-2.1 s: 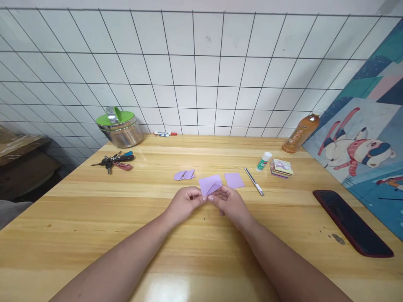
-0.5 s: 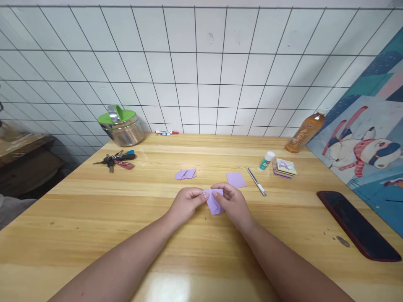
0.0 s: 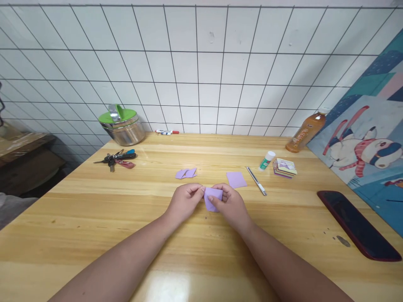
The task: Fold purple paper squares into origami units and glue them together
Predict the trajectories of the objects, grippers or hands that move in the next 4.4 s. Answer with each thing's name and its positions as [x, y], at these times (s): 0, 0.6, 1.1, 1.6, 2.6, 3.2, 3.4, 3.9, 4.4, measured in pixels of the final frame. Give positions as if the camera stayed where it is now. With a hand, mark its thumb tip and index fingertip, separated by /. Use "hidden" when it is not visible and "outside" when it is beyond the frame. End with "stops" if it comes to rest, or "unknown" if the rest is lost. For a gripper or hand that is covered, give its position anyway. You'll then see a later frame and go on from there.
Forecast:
partly folded purple origami paper: [213, 199] [208, 197] [207, 198] [205, 199] [207, 202] [209, 204] [209, 206] [197, 191] [211, 196]
left hand: [206, 188]/[206, 198] [204, 184]/[207, 189] [203, 184]/[205, 191] [203, 185]/[204, 192] [205, 187]/[208, 197] [208, 190]/[210, 196] [208, 192]/[207, 195] [195, 180]/[193, 187] [214, 195]/[214, 196]
right hand: [210, 196]/[211, 190] [216, 195]/[204, 188] [213, 200]/[200, 191] [215, 200]/[206, 186] [210, 197]/[205, 201] [211, 194]/[210, 205] [210, 196]/[210, 206] [213, 198]/[212, 207] [214, 191]/[214, 196]

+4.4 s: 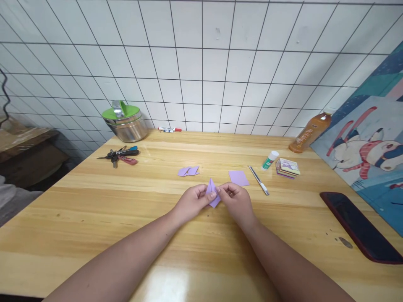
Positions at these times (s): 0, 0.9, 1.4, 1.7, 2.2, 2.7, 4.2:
partly folded purple origami paper: [213, 194] [215, 206] [214, 206] [212, 207] [214, 208] [215, 206] [211, 193]
left hand: [217, 192]/[217, 194] [218, 196]/[217, 207] [218, 196]/[220, 209] [218, 198]/[219, 210] [218, 200]/[219, 211] [220, 204]/[215, 213] [214, 193]/[211, 197]

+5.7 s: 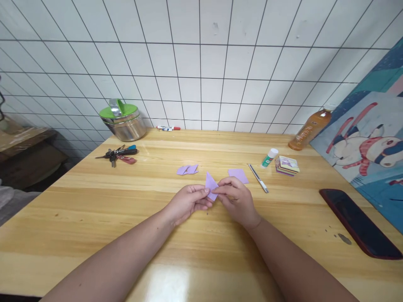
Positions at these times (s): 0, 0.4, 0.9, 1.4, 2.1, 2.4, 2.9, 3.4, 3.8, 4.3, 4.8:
partly folded purple origami paper: [211, 187] [211, 186] [212, 185] [213, 185] [211, 184] [211, 183] [212, 185] [212, 186] [204, 179] [209, 188] [209, 187]
left hand: [211, 190]/[212, 196] [212, 189]/[213, 194] [212, 190]/[213, 199] [213, 192]/[211, 201] [212, 192]/[212, 199] [213, 191]/[213, 199] [212, 192]/[213, 199] [213, 193]/[211, 204] [205, 186]/[205, 192] [214, 193]/[213, 194] [213, 191]/[212, 192]
right hand: [219, 192]/[211, 192] [216, 195]/[213, 192] [217, 192]/[217, 193] [216, 191]/[219, 192] [215, 192]/[219, 179] [215, 194]/[212, 188] [218, 189]/[215, 191] [212, 193]/[215, 195] [226, 184]/[225, 184] [214, 193]/[218, 198] [211, 195]/[213, 195]

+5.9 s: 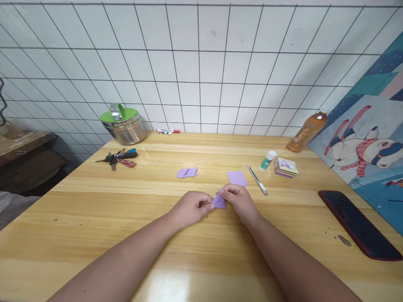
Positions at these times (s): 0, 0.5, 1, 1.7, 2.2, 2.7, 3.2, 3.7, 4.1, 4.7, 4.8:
partly folded purple origami paper: [219, 201] [215, 192] [214, 192] [216, 197] [213, 194] [212, 192] [215, 193] [212, 197] [211, 193] [209, 190] [208, 190]
left hand: [214, 206]/[208, 214] [211, 197]/[207, 205] [212, 199]/[209, 202] [212, 196]/[209, 206] [210, 194]/[207, 203] [210, 193]/[205, 205] [211, 194]/[213, 194] [210, 196]/[211, 202] [213, 196]/[213, 197] [212, 192]/[211, 191] [211, 192]/[211, 191]
right hand: [218, 189]/[218, 196] [218, 187]/[216, 196] [215, 193]/[215, 197] [213, 197]/[215, 197] [218, 203]/[211, 184] [218, 198]/[211, 182] [219, 194]/[216, 178] [217, 198]/[211, 182] [220, 194]/[221, 196] [221, 202]/[209, 196] [219, 201]/[210, 196]

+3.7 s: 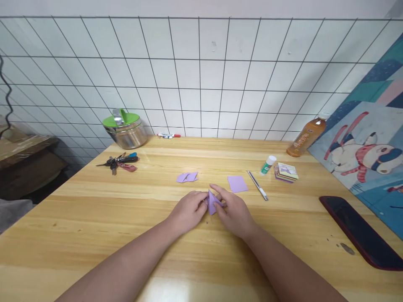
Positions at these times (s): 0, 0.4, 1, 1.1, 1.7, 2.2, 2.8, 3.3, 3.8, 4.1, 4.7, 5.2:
partly folded purple origami paper: [213, 202] [212, 198] [209, 195] [209, 195] [210, 194] [210, 195] [213, 192] [209, 193] [208, 196] [209, 196] [207, 203] [212, 202]
left hand: [210, 202]/[211, 207] [214, 201]/[213, 202] [212, 197]/[211, 196] [212, 198]/[212, 196] [211, 199]/[213, 197] [214, 206]/[216, 198] [217, 202]/[217, 193] [216, 200]/[215, 197] [215, 200]/[213, 200] [213, 199]/[213, 198] [209, 193]/[207, 196] [212, 199]/[216, 205]
right hand: [218, 203]/[211, 187] [221, 199]/[222, 201] [222, 208]/[209, 201] [219, 206]/[210, 201] [221, 202]/[214, 199] [219, 202]/[213, 201] [218, 197]/[222, 187] [216, 197]/[218, 183] [216, 196]/[215, 199] [214, 199]/[215, 201] [213, 201]/[214, 202] [224, 202]/[214, 194]

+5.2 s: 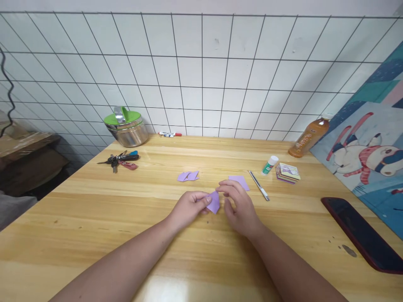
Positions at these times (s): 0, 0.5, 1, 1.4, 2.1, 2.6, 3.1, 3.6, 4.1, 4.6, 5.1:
left hand: [213, 198]/[217, 204] [213, 197]/[217, 200] [217, 202]/[217, 215] [217, 205]/[217, 216] [214, 208]/[215, 218] [217, 203]/[214, 204] [216, 202]/[215, 207] stops
right hand: [225, 201]/[215, 194] [219, 198]/[216, 200] [222, 194]/[221, 196] [223, 194]/[221, 196] [220, 193]/[219, 196] [216, 197]/[217, 196] [218, 201]/[215, 200] [220, 204]/[211, 204] [221, 208]/[210, 206] [218, 199]/[215, 200] [216, 200]/[218, 203]

